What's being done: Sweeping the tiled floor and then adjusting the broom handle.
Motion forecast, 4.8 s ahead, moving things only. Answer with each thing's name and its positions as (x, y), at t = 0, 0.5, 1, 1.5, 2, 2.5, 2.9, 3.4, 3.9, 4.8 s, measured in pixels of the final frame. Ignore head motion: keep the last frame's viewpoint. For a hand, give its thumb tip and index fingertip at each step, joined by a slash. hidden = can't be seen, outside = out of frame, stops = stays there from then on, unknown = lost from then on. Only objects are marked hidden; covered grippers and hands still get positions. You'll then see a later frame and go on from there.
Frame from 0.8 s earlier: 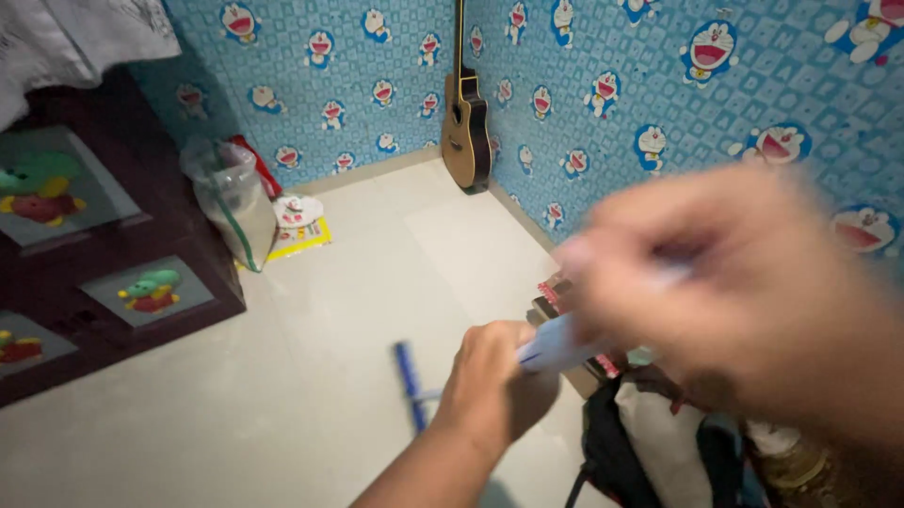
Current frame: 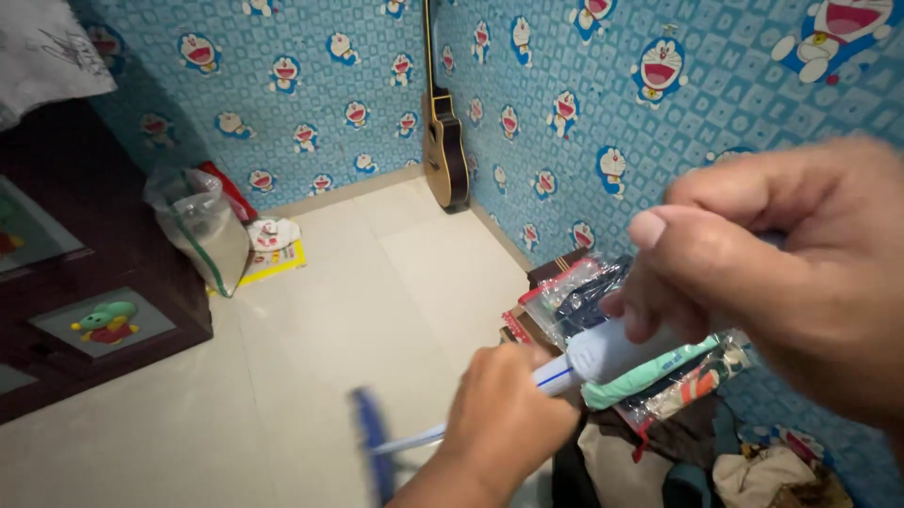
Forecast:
blue broom with black bristles: (548, 378) (494, 421) (579, 302) (530, 397) (560, 326) (522, 414) (604, 325) (522, 447) (571, 350) (543, 358)
left hand: (549, 388)/(548, 391) (509, 417)/(501, 424) (579, 324)/(577, 330) (528, 402)/(527, 402) (603, 331)/(609, 326) (517, 420)/(515, 418) (601, 341)/(593, 339) (515, 447)/(507, 446) (597, 351)/(592, 345) (566, 350)/(562, 350)
right hand: (639, 251)/(643, 307) (532, 381)/(539, 414) (637, 176)/(651, 216) (590, 325)/(600, 368) (603, 315)/(614, 322) (588, 352)/(586, 388) (685, 217)/(692, 266) (592, 378)/(597, 415) (596, 292)/(615, 325) (563, 293)/(588, 330)

